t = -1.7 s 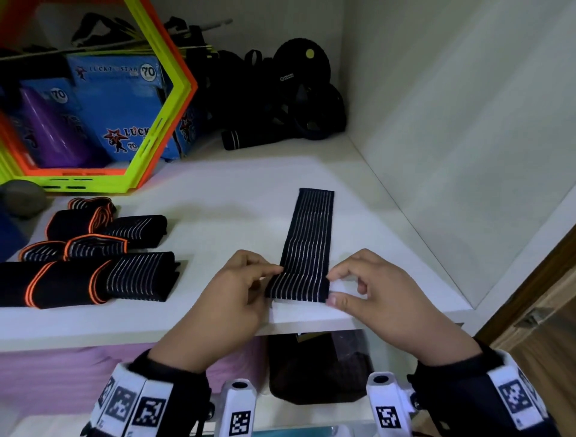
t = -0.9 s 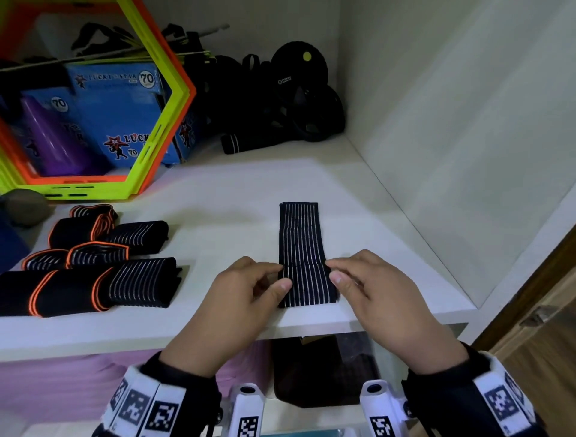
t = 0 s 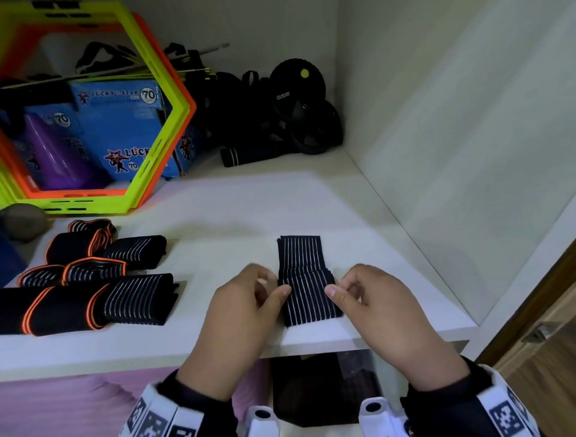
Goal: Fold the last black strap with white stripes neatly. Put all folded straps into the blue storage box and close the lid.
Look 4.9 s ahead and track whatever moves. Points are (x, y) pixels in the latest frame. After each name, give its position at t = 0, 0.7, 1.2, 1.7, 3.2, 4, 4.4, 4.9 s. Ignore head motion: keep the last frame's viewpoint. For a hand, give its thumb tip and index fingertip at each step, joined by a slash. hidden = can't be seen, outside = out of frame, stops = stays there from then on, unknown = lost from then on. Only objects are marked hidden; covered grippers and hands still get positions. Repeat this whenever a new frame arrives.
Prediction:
black strap with white stripes: (306, 282) (305, 275) (313, 287) (315, 296) hidden (161, 256) (161, 256) hidden
black strap with orange edges: (79, 241) (79, 241) (79, 241) (79, 241) (79, 241) (76, 244) (72, 245) outside
blue plastic storage box: (7, 259) (7, 259) (7, 259) (7, 259) (7, 259) outside outside outside
left hand: (288, 286)/(280, 292) (284, 282)/(279, 306) (286, 270)/(267, 310) (288, 304)/(291, 308) outside outside outside outside
right hand: (330, 285)/(341, 295) (331, 287)/(341, 303) (337, 279)/(361, 309) (334, 310)/(327, 282) (72, 246)/(83, 228) (48, 252)/(72, 225) (57, 258)/(68, 239) outside

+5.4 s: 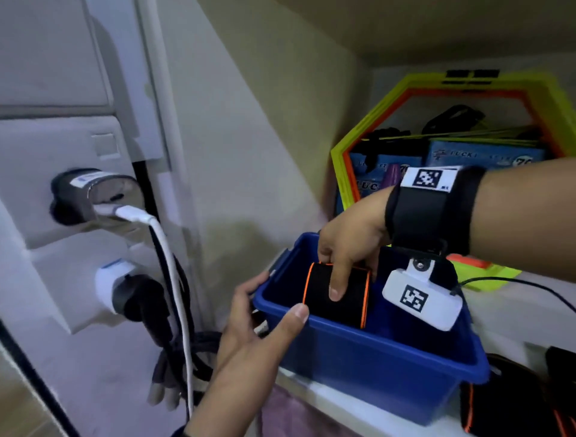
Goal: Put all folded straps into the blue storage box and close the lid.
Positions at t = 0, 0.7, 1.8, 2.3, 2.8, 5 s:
black strap with orange edges: (337, 296) (319, 310) stops
black strap with orange edges: (508, 401) (508, 401) (508, 401) (510, 419) (553, 343) (385, 324)
blue plastic storage box: (371, 338) (375, 339) (347, 317) (339, 315) (340, 316) (322, 314)
left hand: (308, 311)/(274, 272) (304, 319)/(276, 273) (292, 303)/(278, 272) (287, 301)/(275, 273) (289, 300)/(275, 271) (276, 300)/(268, 277)
right hand: (338, 298)/(337, 286) (310, 314)/(308, 303) (541, 391)/(504, 348) (520, 424)/(499, 390) outside/(533, 325) outside/(573, 342)

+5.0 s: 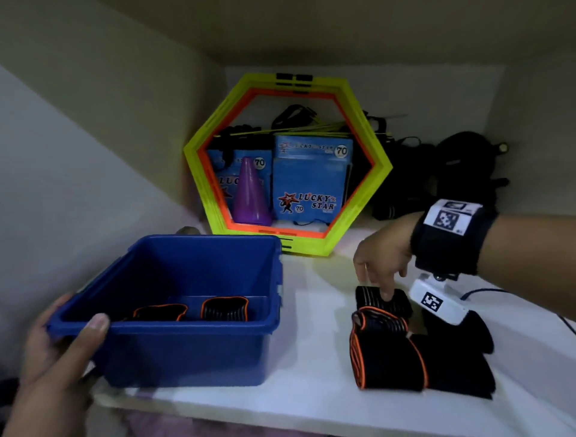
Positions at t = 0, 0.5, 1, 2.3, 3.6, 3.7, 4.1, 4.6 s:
black strap with orange edges: (387, 356) (387, 356) (387, 356) hidden (406, 365) (404, 364) (379, 345) (301, 228)
black strap with white stripes: (383, 300) (383, 292) (321, 221) (163, 298) (177, 294) stops
blue plastic storage box: (176, 315) (179, 314) (183, 313) (165, 328) (187, 309) (187, 310) (189, 312) (193, 315)
right hand: (384, 298)/(364, 279) (394, 316)/(373, 308) (319, 230)/(307, 229) (171, 288)/(178, 277) (400, 369)/(360, 311) (407, 387)/(358, 318) (380, 365)/(352, 323) (299, 245)/(291, 212)

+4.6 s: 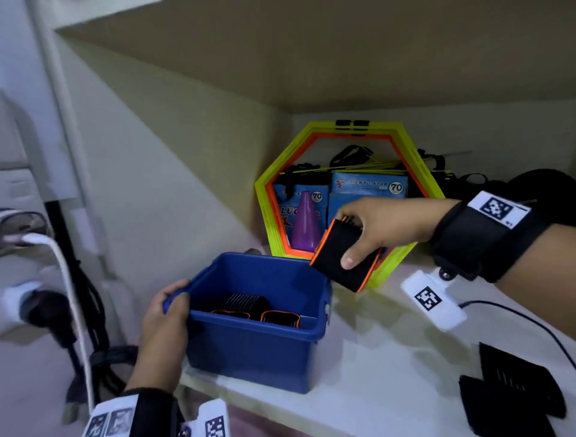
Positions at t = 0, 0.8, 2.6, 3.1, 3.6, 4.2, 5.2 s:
black strap with white stripes: (522, 377) (522, 377) (522, 377) (519, 373) (452, 281) (246, 270) (231, 302)
black strap with orange edges: (347, 255) (273, 289) (280, 307) stops
blue plastic storage box: (254, 322) (256, 322) hidden (230, 314) (242, 318) (255, 325) (256, 328)
right hand: (345, 270)/(340, 242) (272, 297)/(275, 272) (527, 372)/(507, 338) (528, 394)/(515, 379) (457, 277)/(452, 281) (247, 264)/(246, 259) (233, 284)/(234, 275)

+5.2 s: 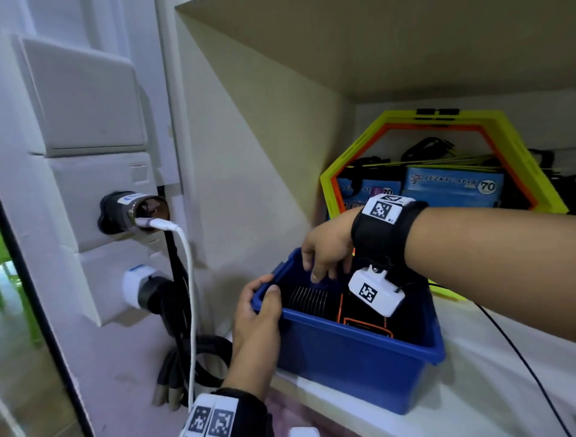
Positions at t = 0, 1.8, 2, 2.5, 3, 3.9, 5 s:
black strap with white stripes: hidden outside (555, 331) (384, 289) (356, 303) hidden hidden
blue plastic storage box: (349, 335) (319, 316) (331, 320) (343, 328) (342, 328) hidden hidden
left hand: (272, 287)/(274, 278) (262, 277)/(264, 273) (268, 278)/(271, 274) (275, 285)/(274, 275) (276, 286)/(272, 277) unknown
right hand: (316, 283)/(313, 273) outside (556, 353)/(520, 322) (392, 287)/(376, 269) (361, 293)/(358, 288) unknown

